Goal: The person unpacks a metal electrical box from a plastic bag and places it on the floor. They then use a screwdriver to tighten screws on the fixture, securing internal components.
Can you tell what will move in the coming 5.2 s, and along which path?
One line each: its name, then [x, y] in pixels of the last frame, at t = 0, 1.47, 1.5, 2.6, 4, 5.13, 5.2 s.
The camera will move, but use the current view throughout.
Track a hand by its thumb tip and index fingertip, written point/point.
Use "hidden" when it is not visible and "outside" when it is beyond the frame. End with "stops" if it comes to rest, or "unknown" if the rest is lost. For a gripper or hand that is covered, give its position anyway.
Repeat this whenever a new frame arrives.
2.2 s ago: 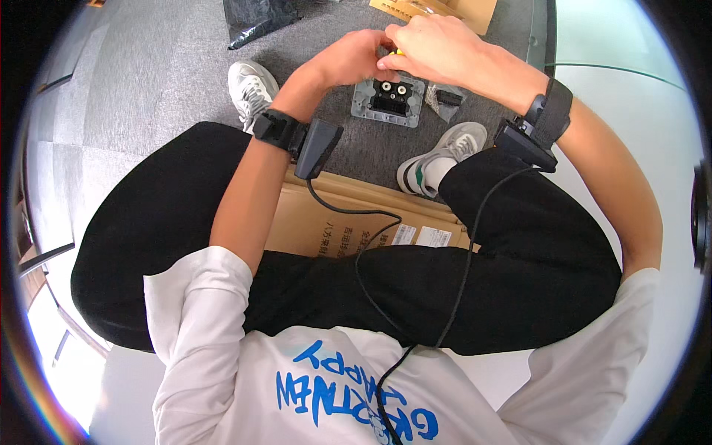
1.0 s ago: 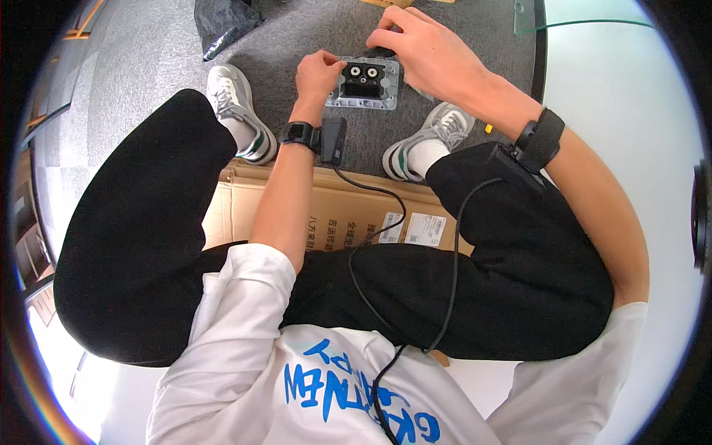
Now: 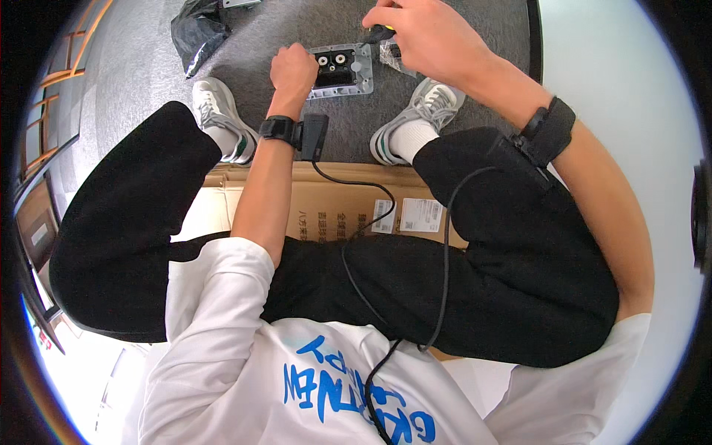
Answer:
black and yellow screwdriver: [380, 32] [340, 31] [337, 32] [303, 32] [301, 34] [314, 42] [311, 36]
left hand: [306, 56]/[302, 57] [313, 54]/[308, 56] [314, 54]/[309, 57] [319, 66]/[317, 57] [321, 62]/[317, 55] [328, 52]/[325, 43] [326, 51]/[324, 43]
right hand: [398, 33]/[375, 27] [353, 36]/[344, 28] [347, 37]/[340, 28] [302, 31]/[314, 11] [317, 36]/[304, 21] [322, 27]/[309, 8] [318, 27]/[299, 8]

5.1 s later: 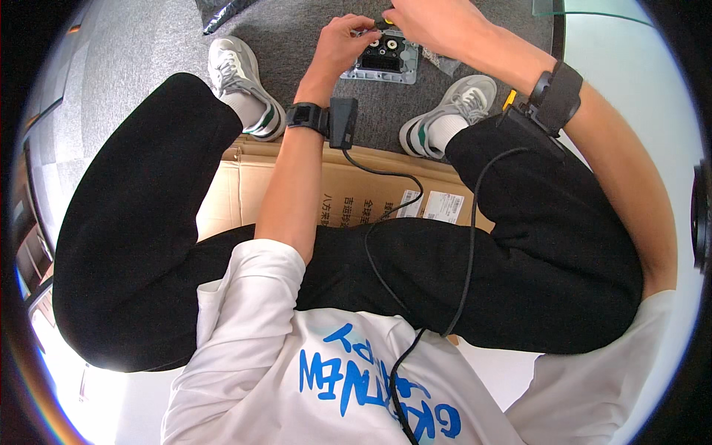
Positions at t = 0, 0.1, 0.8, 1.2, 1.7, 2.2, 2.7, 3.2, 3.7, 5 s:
black and yellow screwdriver: [384, 22] [384, 16] [352, 12] [371, 11] [385, 16] [389, 13] [399, 12] [394, 20] [397, 19] [378, 13]
left hand: [375, 33]/[371, 23] [373, 32]/[370, 23] [364, 26]/[355, 22] [370, 27]/[360, 23] [376, 32]/[372, 26] [368, 32]/[359, 31] [361, 25]/[360, 22] [352, 34]/[357, 24] [351, 39]/[361, 28] [353, 39]/[360, 29]
right hand: [397, 10]/outside [393, 9]/outside [363, 9]/outside [372, 11]/outside [374, 16]/outside [398, 19]/outside [416, 7]/[440, 1] [397, 7]/[431, 5] [399, 16]/[428, 9] [385, 21]/outside

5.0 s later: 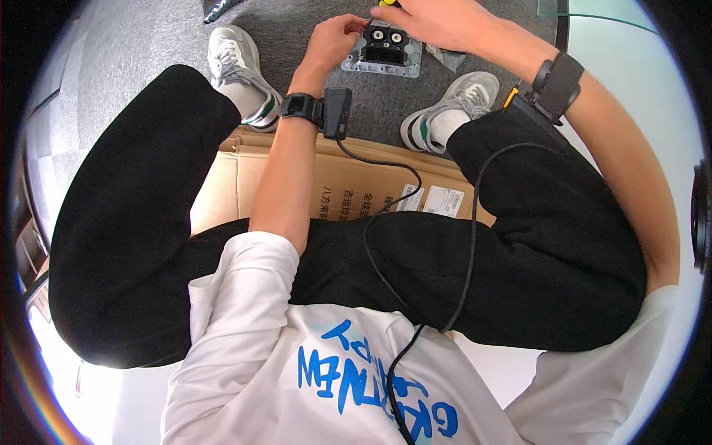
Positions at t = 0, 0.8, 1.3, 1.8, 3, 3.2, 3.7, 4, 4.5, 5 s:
black and yellow screwdriver: [385, 4] [399, 8] [431, 18] [438, 21] hidden hidden hidden hidden hidden [445, 46]
left hand: [357, 31]/[364, 21] [362, 28]/[352, 25] [358, 24]/[349, 24] [355, 23]/[343, 22] [350, 27]/[338, 21] [349, 28]/[336, 27] [348, 28]/[338, 13] [346, 26]/[339, 16] stops
right hand: [392, 13]/outside [421, 19]/[400, 6] [449, 26]/[432, 15] [458, 29]/[440, 18] [464, 33]/[453, 21] [467, 32]/[457, 21] [470, 31]/[459, 18] [471, 34]/[460, 17] [474, 32]/[462, 17] [478, 35]/[468, 18]

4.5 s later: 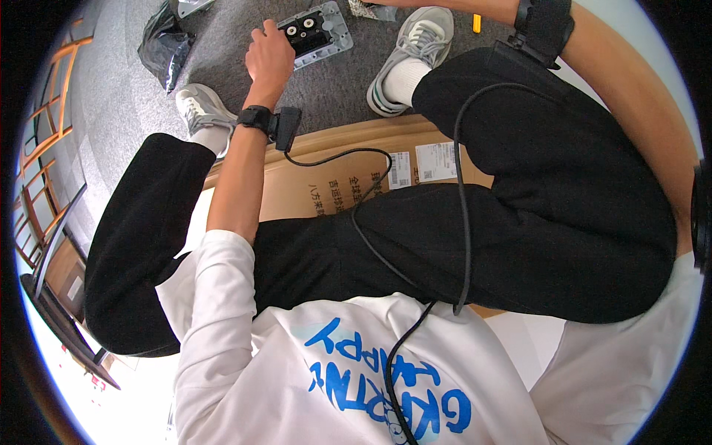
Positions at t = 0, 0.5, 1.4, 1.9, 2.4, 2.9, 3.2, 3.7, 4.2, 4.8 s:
black and yellow screwdriver: hidden [319, 8] [310, 11] [310, 12] [322, 7] outside [286, 1] [295, 11] outside outside
left hand: [282, 34]/[270, 29] [282, 34]/[274, 31] [281, 35]/[274, 33] [282, 32]/[272, 36] [270, 34]/[261, 40] [256, 39]/[250, 42] [261, 40]/[256, 41] [260, 42]/[255, 44] [256, 45]/[255, 44] [259, 50]/[255, 47]
right hand: outside outside outside outside outside outside [294, 4]/outside [287, 28]/[286, 9] outside outside

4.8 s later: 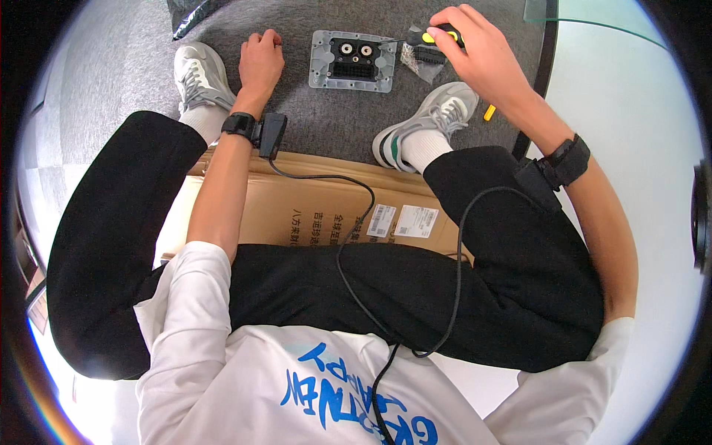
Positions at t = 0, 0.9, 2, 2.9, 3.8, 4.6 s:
black and yellow screwdriver: [438, 37] [433, 43] [412, 44] [407, 29] [419, 26] [412, 25]
left hand: [277, 45]/[276, 39] [279, 44]/[274, 39] [292, 16]/[289, 3] [415, 49]/[402, 29] [414, 52]/[412, 27] [398, 48]/[397, 22]
right hand: [435, 34]/[439, 26] [430, 38]/[435, 30] [410, 52]/[402, 35] [426, 39]/[439, 32] [415, 33]/[407, 0] [407, 38]/[425, 21]

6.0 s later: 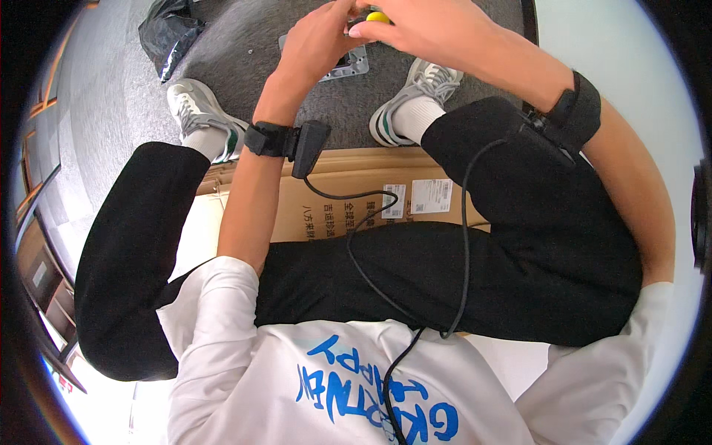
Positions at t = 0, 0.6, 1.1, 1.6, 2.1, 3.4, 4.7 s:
black and yellow screwdriver: [373, 19] [365, 14] [360, 15] [357, 16] [352, 20] hidden [388, 13]
left hand: [361, 33]/[355, 12] [353, 32]/[348, 13] [345, 29]/[351, 11] [351, 31]/[354, 7] [349, 27]/[350, 7] [324, 36]/[339, 28] [328, 37]/[337, 27]
right hand: [369, 31]/[377, 7] [358, 23]/[376, 4] [365, 19]/outside [371, 22]/[359, 9] [374, 17]/[370, 3] [417, 11]/[390, 3] [402, 10]/[379, 0]

